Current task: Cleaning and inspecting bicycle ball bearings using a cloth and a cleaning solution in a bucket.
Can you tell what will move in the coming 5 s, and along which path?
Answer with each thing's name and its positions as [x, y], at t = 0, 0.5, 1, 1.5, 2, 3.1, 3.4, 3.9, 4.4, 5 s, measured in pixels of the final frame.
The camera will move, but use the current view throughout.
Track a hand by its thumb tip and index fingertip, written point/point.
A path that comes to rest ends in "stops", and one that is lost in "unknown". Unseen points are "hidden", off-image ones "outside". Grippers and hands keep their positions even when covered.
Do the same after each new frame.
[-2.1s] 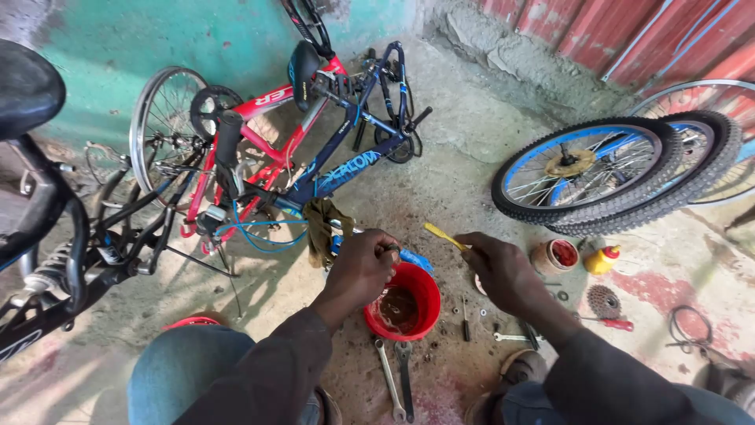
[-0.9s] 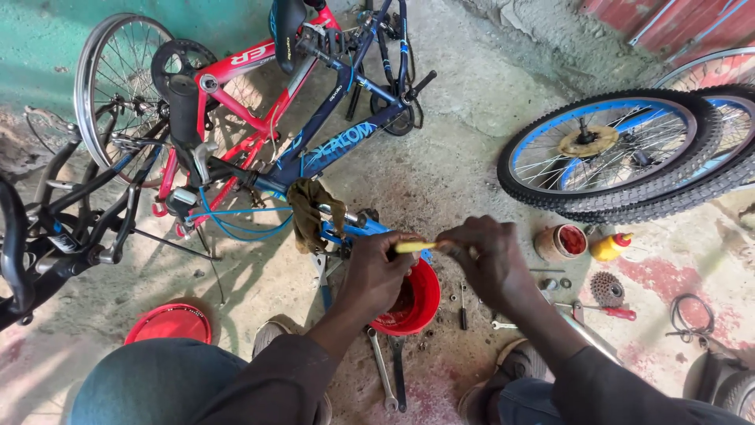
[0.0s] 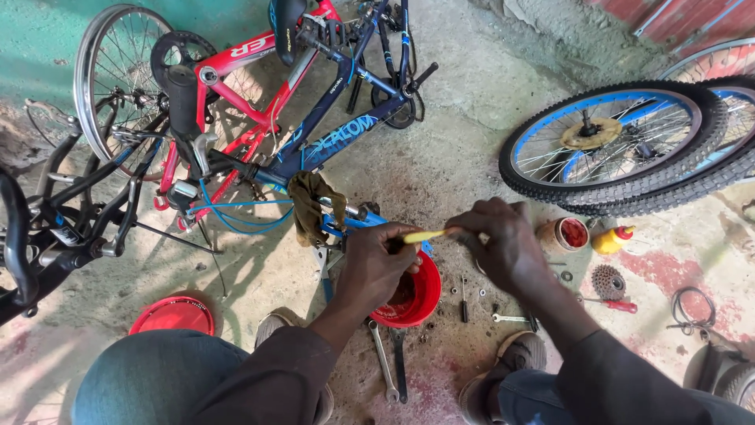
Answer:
yellow toothbrush: [440, 234] [439, 232] [432, 240] [443, 230] [452, 223] [451, 220] [454, 217] [446, 224] [431, 237] [459, 221]
small round metal bearing part: [401, 242] [401, 238] [402, 245] [401, 238] [409, 230] [412, 224] [409, 220] [409, 228] [402, 243] [407, 224]
left hand: [416, 246]/[423, 232] [406, 241]/[417, 225] [410, 245]/[420, 227] [410, 242]/[422, 229] [407, 237]/[414, 220] [418, 230]/[419, 211] [408, 227]/[407, 211] [413, 231]/[412, 217] [424, 245]/[423, 228] [414, 229]/[413, 212]
right hand: [446, 228]/[446, 228] [445, 229]/[445, 226] [436, 237]/[438, 234] [450, 228]/[450, 225] [459, 223]/[461, 218] [459, 220]/[457, 216] [463, 217]/[462, 215] [453, 219]/[452, 220] [436, 235]/[438, 234] [464, 224]/[463, 221]

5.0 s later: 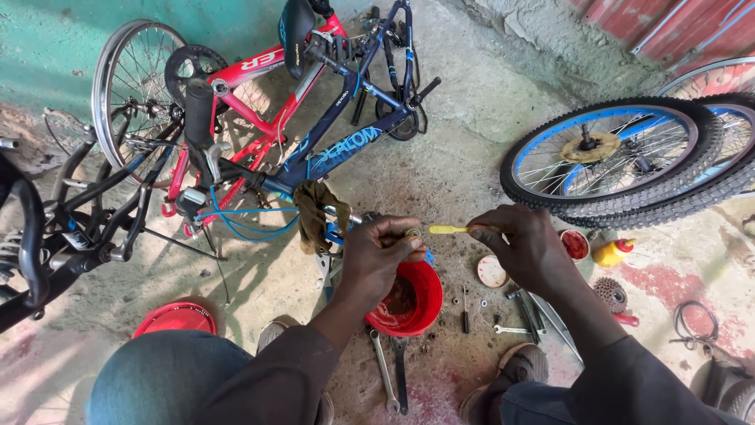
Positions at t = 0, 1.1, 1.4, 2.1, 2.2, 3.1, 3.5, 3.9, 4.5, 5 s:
yellow toothbrush: [462, 230] [450, 233] [451, 232] [452, 231] [448, 231] [440, 232] [435, 239] [449, 233] [462, 227] [444, 232]
right hand: [466, 232]/[466, 230] [464, 233]/[456, 229] [461, 232]/[453, 231] [463, 231]/[458, 228] [462, 231]/[455, 229] [451, 234]/[445, 234] [447, 236]/[441, 236] [457, 236]/[449, 234] [477, 230]/[474, 227] [458, 231]/[449, 230]

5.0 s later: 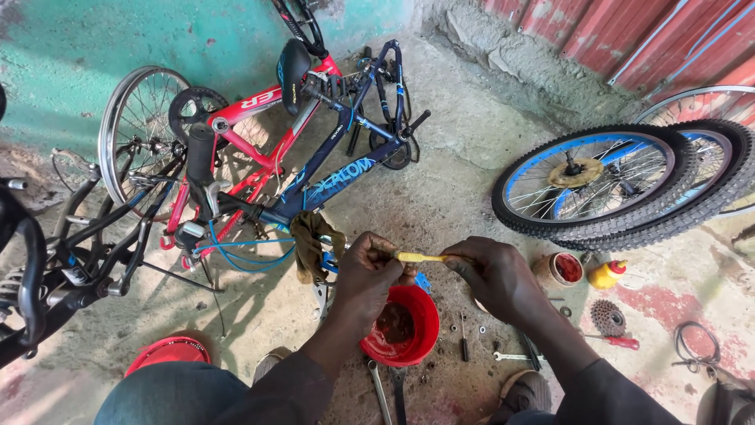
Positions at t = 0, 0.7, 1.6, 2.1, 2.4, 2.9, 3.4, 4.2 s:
yellow toothbrush: [434, 259] [438, 282] [402, 334] stops
small round metal bearing part: [395, 256] [371, 244] [403, 276] [406, 252] [402, 246] [408, 247] [410, 250] [418, 260]
thin black-handled screwdriver: [464, 341] [464, 341] [466, 268] [468, 222] [437, 262] [437, 265] [437, 262] [453, 266]
left hand: [401, 259]/[398, 250] [380, 242]/[377, 239] [411, 276]/[406, 276] [407, 254]/[410, 242] [404, 249]/[404, 237] [411, 253]/[405, 240] [413, 254]/[408, 242] [424, 267]/[425, 247]
right hand: [446, 257]/[439, 257] [457, 288]/[453, 286] [470, 347]/[477, 348] [474, 227]/[472, 230] [455, 278]/[444, 267] [453, 279]/[434, 264] [451, 273]/[435, 263] [465, 273]/[446, 266]

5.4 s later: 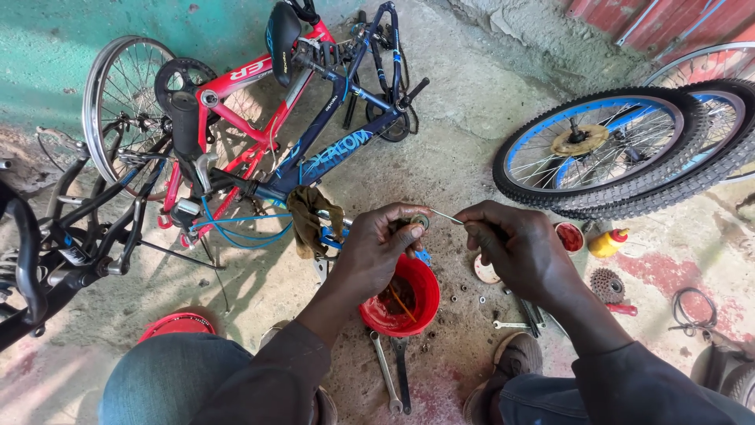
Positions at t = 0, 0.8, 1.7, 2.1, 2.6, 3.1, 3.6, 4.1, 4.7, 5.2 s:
small round metal bearing part: [419, 222] [415, 222] [407, 217] [406, 216] [405, 214] [410, 218] [409, 229] [408, 226] [414, 222] [409, 218]
thin black-handled screwdriver: [460, 223] [458, 223] [454, 229] [448, 235] [443, 235] [439, 235] [449, 233] stops
left hand: [417, 224]/[428, 210] [418, 225]/[414, 216] [410, 221]/[410, 209] [407, 220]/[404, 209] [406, 219]/[402, 213] [413, 221]/[406, 217] [420, 234]/[417, 224] [420, 233]/[427, 216] [417, 227]/[415, 214] [409, 221]/[404, 214]
right hand: [473, 225]/[460, 227] [472, 228]/[462, 229] [464, 231]/[455, 225] [455, 237]/[447, 234] [454, 240]/[444, 238] [449, 242]/[439, 242] [456, 232]/[447, 234] [457, 236]/[452, 238] stops

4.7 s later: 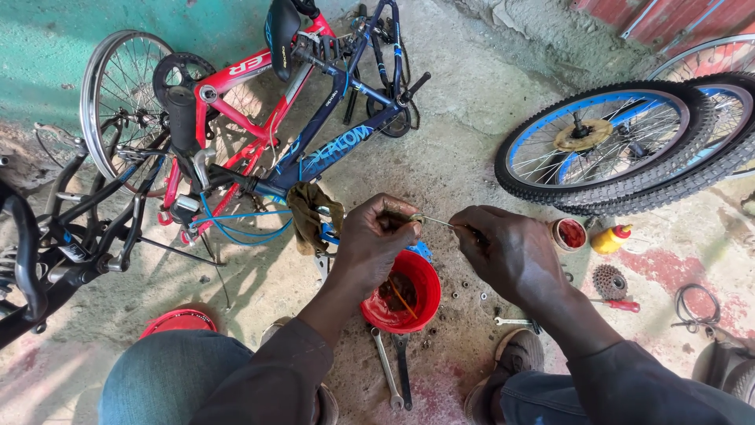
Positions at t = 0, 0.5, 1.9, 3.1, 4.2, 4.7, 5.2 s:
thin black-handled screwdriver: [454, 227] [450, 228] [437, 235] hidden [489, 338] stops
olive-brown cloth rag: [310, 216] [310, 216] [310, 216] [310, 216] [417, 119] [424, 217] [434, 209]
left hand: [417, 224]/[415, 211] [409, 217]/[404, 210] [411, 227]/[414, 216] [396, 286]/[397, 286] [342, 158]/[360, 136] [407, 167]/[419, 147] [421, 182]/[429, 165]
right hand: [461, 226]/[455, 230] [459, 228]/[453, 234] [450, 238]/[437, 238] [467, 316]/[470, 301] [482, 91]/[471, 91] [474, 178]/[453, 210] [480, 175]/[476, 183]

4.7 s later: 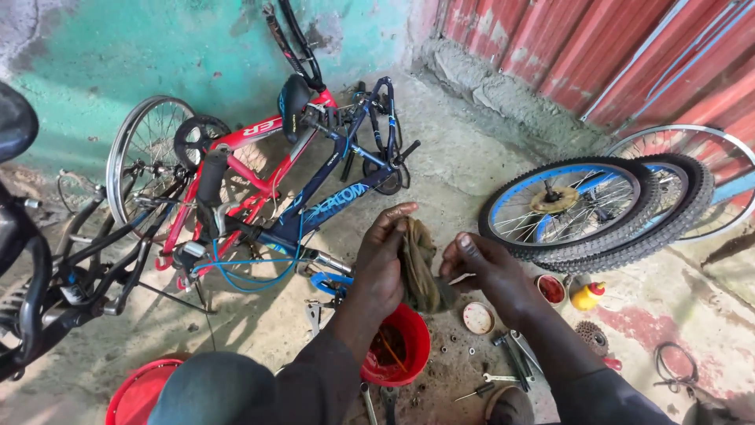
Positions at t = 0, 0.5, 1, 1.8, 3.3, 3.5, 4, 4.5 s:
small round metal bearing part: hidden hidden [404, 214] hidden [441, 229] [446, 231] stops
olive-brown cloth rag: [419, 264] [428, 257] [454, 230] [468, 248] [462, 278] [459, 277] [452, 273] [455, 271]
left hand: [404, 222]/[414, 206] [417, 235]/[423, 221] [411, 213]/[411, 201] [468, 283]/[488, 245] [442, 234]/[435, 225] [449, 237]/[439, 227] [446, 241]/[447, 226] [447, 244]/[446, 230]
right hand: [460, 233]/[443, 260] [465, 231]/[461, 237] [513, 202]/[510, 206] [463, 228]/[448, 230] [445, 241]/[446, 232] [449, 240]/[452, 236] [452, 237]/[451, 231] [459, 232]/[452, 234]

